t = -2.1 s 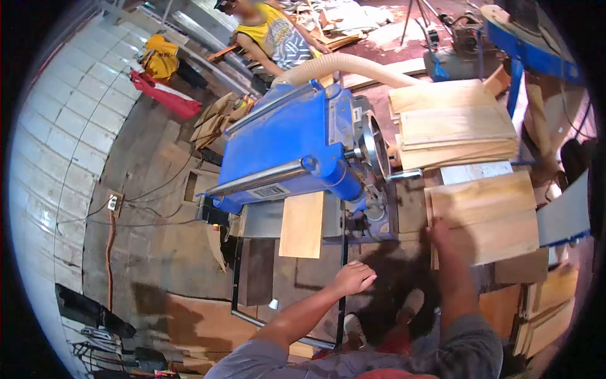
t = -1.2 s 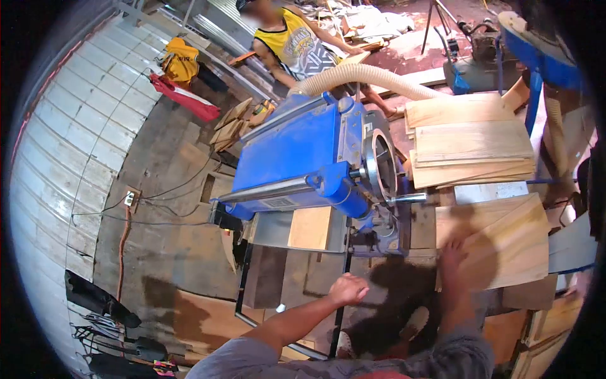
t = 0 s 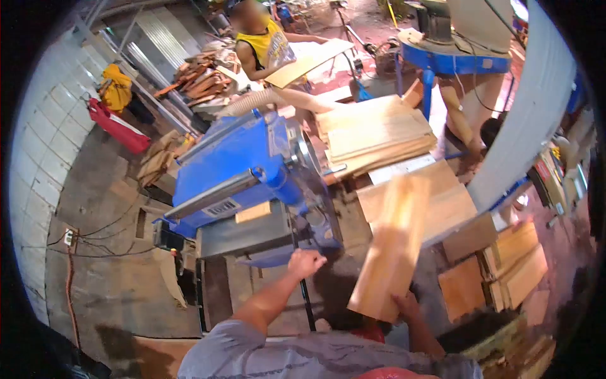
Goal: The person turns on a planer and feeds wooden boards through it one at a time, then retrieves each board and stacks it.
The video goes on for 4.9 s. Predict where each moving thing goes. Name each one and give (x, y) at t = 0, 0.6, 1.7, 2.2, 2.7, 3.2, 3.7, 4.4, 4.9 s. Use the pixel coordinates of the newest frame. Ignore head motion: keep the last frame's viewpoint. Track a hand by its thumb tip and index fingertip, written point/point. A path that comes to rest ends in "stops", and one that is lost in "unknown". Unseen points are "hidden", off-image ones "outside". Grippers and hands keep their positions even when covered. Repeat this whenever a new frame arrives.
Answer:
light wooden board with a dark knot: (390, 248) (272, 275) (253, 284) (259, 259) (254, 252) (253, 245) (256, 238) (262, 219) (262, 219)
light wooden board: (441, 217) (441, 217) (441, 217) (441, 217) (441, 217) (441, 217) (441, 217) (441, 217) (423, 227)
left hand: (324, 260)/(318, 259) (264, 273)/(281, 270) (252, 300)/(258, 296) (255, 276)/(259, 274) (250, 285)/(243, 273) (260, 300)/(247, 279) (264, 285)/(250, 266) (326, 267)/(324, 266) (324, 268)/(320, 268)
right hand: (393, 295)/(395, 289) (290, 360)/(291, 337) (265, 330)/(252, 317) (264, 303)/(247, 288) (262, 292)/(248, 277) (265, 283)/(252, 267) (365, 302)/(375, 287) (391, 263)/(397, 260) (385, 244)/(386, 247)

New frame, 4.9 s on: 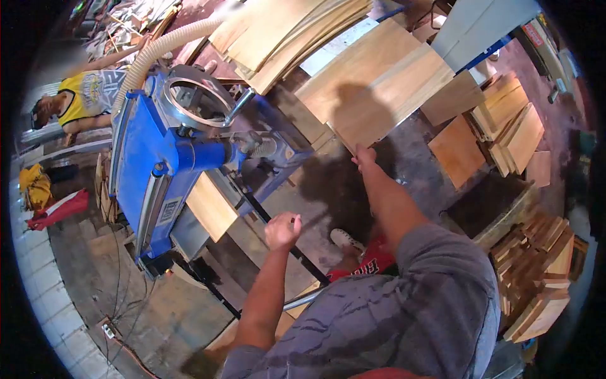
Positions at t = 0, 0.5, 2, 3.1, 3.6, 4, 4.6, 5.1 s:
light wooden board: (393, 101) (391, 98) (398, 98) (398, 102) (399, 100) (402, 100) (379, 192) (258, 274)
left hand: (299, 217)/(294, 218) (299, 218)/(295, 220) (298, 219)/(294, 219) (302, 221)/(297, 221) (299, 220)/(297, 219) (300, 221)/(294, 222) (324, 258)/(315, 229) (258, 295)/(256, 284)
right hand: (357, 143)/(360, 144) (356, 135)/(361, 142) (362, 149)/(359, 135) (376, 152)/(389, 145) (373, 157)/(390, 149) (386, 154)/(386, 147) (382, 296)/(385, 278) (314, 328)/(287, 326)

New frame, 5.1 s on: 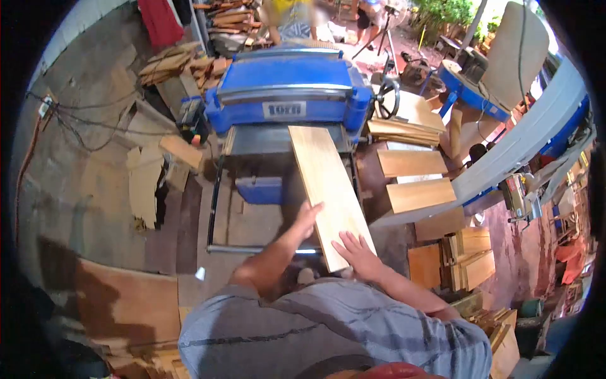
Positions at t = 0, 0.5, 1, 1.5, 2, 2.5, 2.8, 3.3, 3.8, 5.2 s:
light wooden board: (330, 194) (322, 188) (319, 167) (320, 160) (318, 157) (320, 139) stops
light wooden board: (421, 195) (421, 195) (421, 195) (421, 195) (421, 195) (421, 195) (442, 179) (462, 172) (441, 134) (229, 185)
left hand: (324, 204)/(324, 197) (310, 197)/(306, 198) (308, 205)/(294, 189) (306, 197)/(295, 181) (304, 185)/(300, 170) (378, 196)/(377, 194) (373, 197)/(370, 195) (378, 196)/(374, 194) (401, 159)/(396, 161) (234, 197)/(249, 197)
right hand: (347, 268)/(334, 244) (325, 244)/(310, 227) (319, 211)/(306, 192) (317, 196)/(306, 182) (327, 198)/(322, 187) (393, 233)/(396, 234) (402, 206)/(399, 211) (425, 218)/(420, 217) (424, 214)/(419, 210) (277, 270)/(268, 237)

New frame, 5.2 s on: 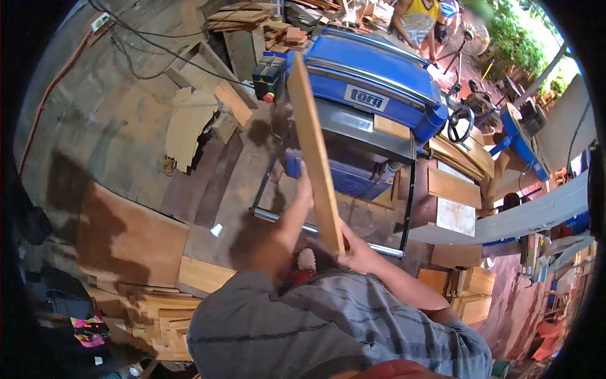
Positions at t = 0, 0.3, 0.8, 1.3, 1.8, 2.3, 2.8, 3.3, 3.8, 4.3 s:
light wooden board: (315, 154) (317, 180) (320, 179) (322, 154) (322, 142) (326, 136) (327, 133) (368, 118) stops
light wooden board: (454, 188) (454, 188) (454, 188) (454, 188) (454, 188) (454, 188) (454, 188) (454, 188) (455, 188) (462, 205)
left hand: (303, 167)/(317, 172) (298, 178)/(298, 181) (323, 177)/(353, 183) (291, 188)/(298, 189) (298, 171)/(298, 173) (301, 160)/(300, 163) (304, 153)/(295, 147) (429, 188)/(428, 186) (424, 194)/(419, 193) (423, 193)/(418, 191)
right hand: (335, 255)/(336, 219) (331, 240)/(327, 235) (316, 255)/(303, 219) (313, 210)/(304, 189) (313, 186)/(304, 163) (324, 187)/(321, 165) (430, 234)/(430, 232) (426, 217)/(425, 220) (435, 192)/(428, 194) (447, 227)/(444, 227)

